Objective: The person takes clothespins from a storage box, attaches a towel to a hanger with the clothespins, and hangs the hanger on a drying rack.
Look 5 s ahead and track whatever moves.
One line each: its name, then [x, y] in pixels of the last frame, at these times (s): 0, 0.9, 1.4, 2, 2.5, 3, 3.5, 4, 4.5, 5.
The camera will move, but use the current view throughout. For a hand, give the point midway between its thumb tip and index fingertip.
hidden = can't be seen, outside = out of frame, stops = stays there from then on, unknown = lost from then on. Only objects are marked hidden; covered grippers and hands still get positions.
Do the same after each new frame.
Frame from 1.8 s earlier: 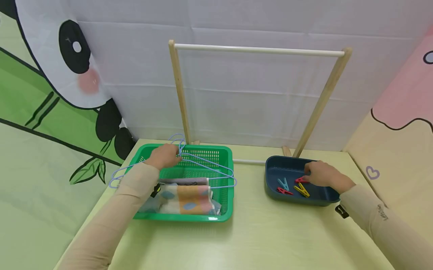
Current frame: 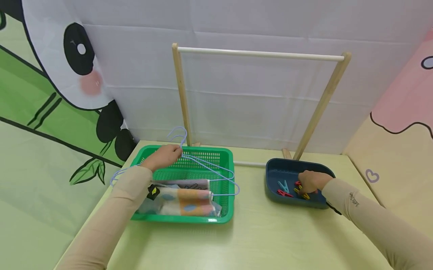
light blue wire hanger: [181, 153] [179, 147] [174, 141] [172, 138] [172, 138] [174, 137] [174, 138] [176, 140] stops
yellow clothespin: [302, 194] [302, 194] [302, 194] [304, 193] [293, 177] [281, 166] [269, 169] [252, 170] [238, 165] [225, 170]
left hand: [175, 154] [173, 145] [169, 141] [167, 139] [167, 138] [170, 138] [171, 138] [172, 140] stops
right hand: [294, 193] [293, 194] [291, 193] [291, 190] [281, 176] [272, 168] [260, 168] [245, 168] [233, 164] [220, 168]

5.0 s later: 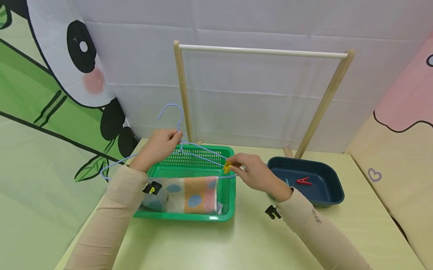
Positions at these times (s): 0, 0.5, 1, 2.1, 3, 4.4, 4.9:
yellow clothespin: [227, 168] [216, 172] [214, 173] [213, 171] stops
right hand: [222, 167] [210, 169] [208, 170] [205, 168] [233, 169] [277, 175] [291, 179]

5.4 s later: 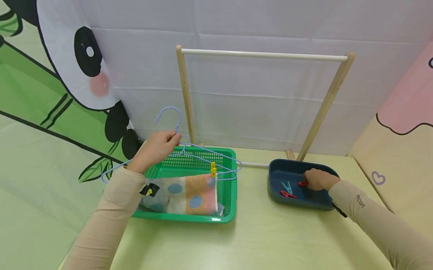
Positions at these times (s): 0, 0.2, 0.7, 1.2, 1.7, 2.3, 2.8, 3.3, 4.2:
light blue wire hanger: [177, 140] [177, 140] [177, 140] [177, 141] [176, 141] [175, 139] [175, 129] [180, 125] [189, 99]
polka-dot towel: [181, 195] [181, 195] [182, 195] [181, 195] [180, 194] [181, 193] [181, 190] [183, 188] [198, 170]
yellow clothespin: [213, 170] [213, 170] [213, 169] [213, 170] [212, 169] [212, 168] [215, 161] [220, 157] [236, 131]
red clothespin: [303, 184] [303, 184] [303, 184] [301, 186] [301, 187] [301, 186] [299, 184] [297, 184] [298, 173]
left hand: [174, 142] [174, 142] [174, 142] [173, 143] [173, 142] [173, 140] [173, 130] [177, 125] [186, 99]
right hand: [300, 186] [300, 186] [299, 186] [298, 186] [300, 187] [300, 186] [297, 185] [295, 184] [293, 175]

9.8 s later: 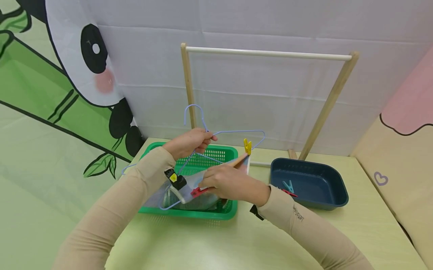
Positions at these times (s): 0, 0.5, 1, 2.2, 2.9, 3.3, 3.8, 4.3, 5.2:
light blue wire hanger: [208, 133] [208, 132] [207, 133] [210, 133] [209, 132] [209, 132] [210, 132] [210, 131] [206, 122]
polka-dot towel: [197, 189] [196, 187] [195, 188] [201, 197] [203, 190] [206, 187] [208, 185] [207, 184] [207, 180]
red clothespin: [198, 192] [195, 193] [192, 194] [189, 191] [187, 187] [184, 185] [184, 185] [182, 181] [173, 163]
left hand: [209, 137] [209, 138] [209, 138] [211, 138] [210, 138] [210, 138] [210, 137] [210, 136] [204, 126]
right hand: [197, 193] [196, 195] [194, 196] [185, 190] [205, 181] [220, 167] [237, 145] [245, 133] [245, 136]

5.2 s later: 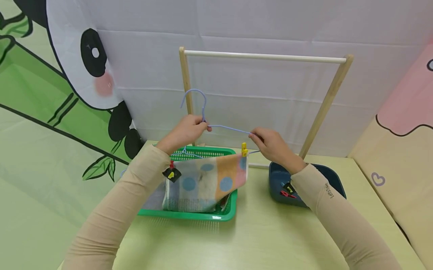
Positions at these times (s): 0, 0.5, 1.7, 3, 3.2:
light blue wire hanger: [204, 124] [202, 120] [209, 102] [229, 69] [236, 67]
polka-dot towel: [205, 181] [201, 181] [205, 169] [220, 148] [226, 145]
yellow clothespin: [244, 150] [242, 148] [250, 137] [269, 114] [275, 112]
red clothespin: [172, 165] [167, 159] [168, 143] [182, 114] hidden
left hand: [202, 128] [192, 128] [181, 116] [186, 85] [191, 82]
right hand: [243, 138] [243, 136] [253, 124] [275, 99] [280, 97]

